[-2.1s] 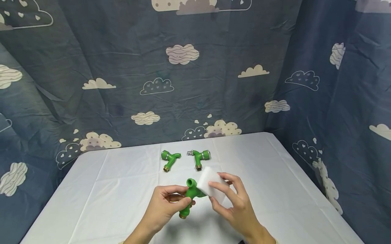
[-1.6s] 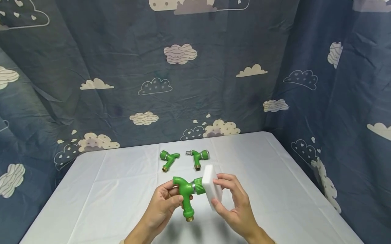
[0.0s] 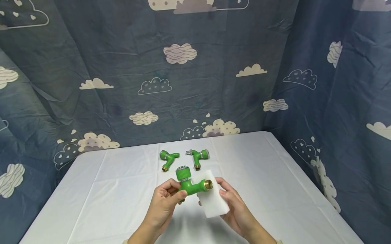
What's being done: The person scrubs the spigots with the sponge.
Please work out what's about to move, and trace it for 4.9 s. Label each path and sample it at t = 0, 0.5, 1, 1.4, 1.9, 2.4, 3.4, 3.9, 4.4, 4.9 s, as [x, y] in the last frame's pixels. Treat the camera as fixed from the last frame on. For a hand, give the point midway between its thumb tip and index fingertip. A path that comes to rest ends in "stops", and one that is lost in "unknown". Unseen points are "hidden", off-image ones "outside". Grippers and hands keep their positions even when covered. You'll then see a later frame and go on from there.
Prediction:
green spigot: [190, 187] [190, 187] [182, 182] [194, 191] [180, 184] [191, 192] [192, 186] [191, 189] [188, 196] [182, 182]
white sponge: [212, 196] [214, 185] [218, 178] [212, 189] [203, 202] [205, 194] [213, 180] [215, 178] [208, 184] [202, 184]
left hand: [191, 189] [193, 184] [184, 185] [194, 184] [186, 182] [194, 191] [196, 186] [193, 189] [193, 195] [185, 180]
right hand: [219, 185] [221, 186] [221, 181] [218, 182] [208, 193] [212, 188] [216, 184] [220, 180] [215, 187] [208, 184]

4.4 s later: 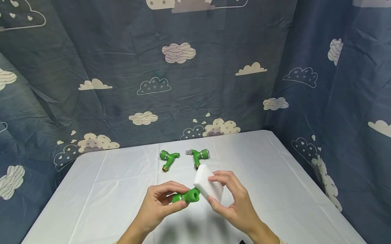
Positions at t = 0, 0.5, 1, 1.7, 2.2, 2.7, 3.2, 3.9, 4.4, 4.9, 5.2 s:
green spigot: [188, 197] [182, 183] [180, 186] [178, 191] [175, 181] [178, 185] [172, 185] [172, 181] [174, 184] [173, 182] [181, 189]
white sponge: [208, 184] [202, 184] [200, 184] [199, 188] [192, 190] [205, 177] [199, 184] [203, 180] [205, 177] [207, 175] [208, 188]
left hand: [193, 195] [185, 180] [184, 185] [177, 190] [180, 176] [185, 183] [181, 180] [181, 182] [183, 184] [184, 183] [190, 187]
right hand: [215, 187] [208, 185] [207, 187] [205, 187] [200, 192] [210, 182] [206, 187] unknown

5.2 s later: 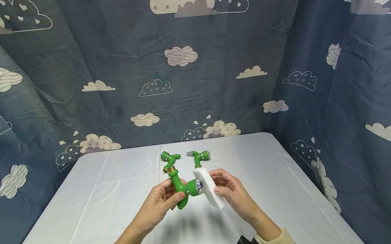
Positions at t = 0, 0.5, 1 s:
green spigot: [183, 189] [183, 198] hidden
left hand: [192, 187] [191, 195] unknown
right hand: [216, 179] [211, 189] unknown

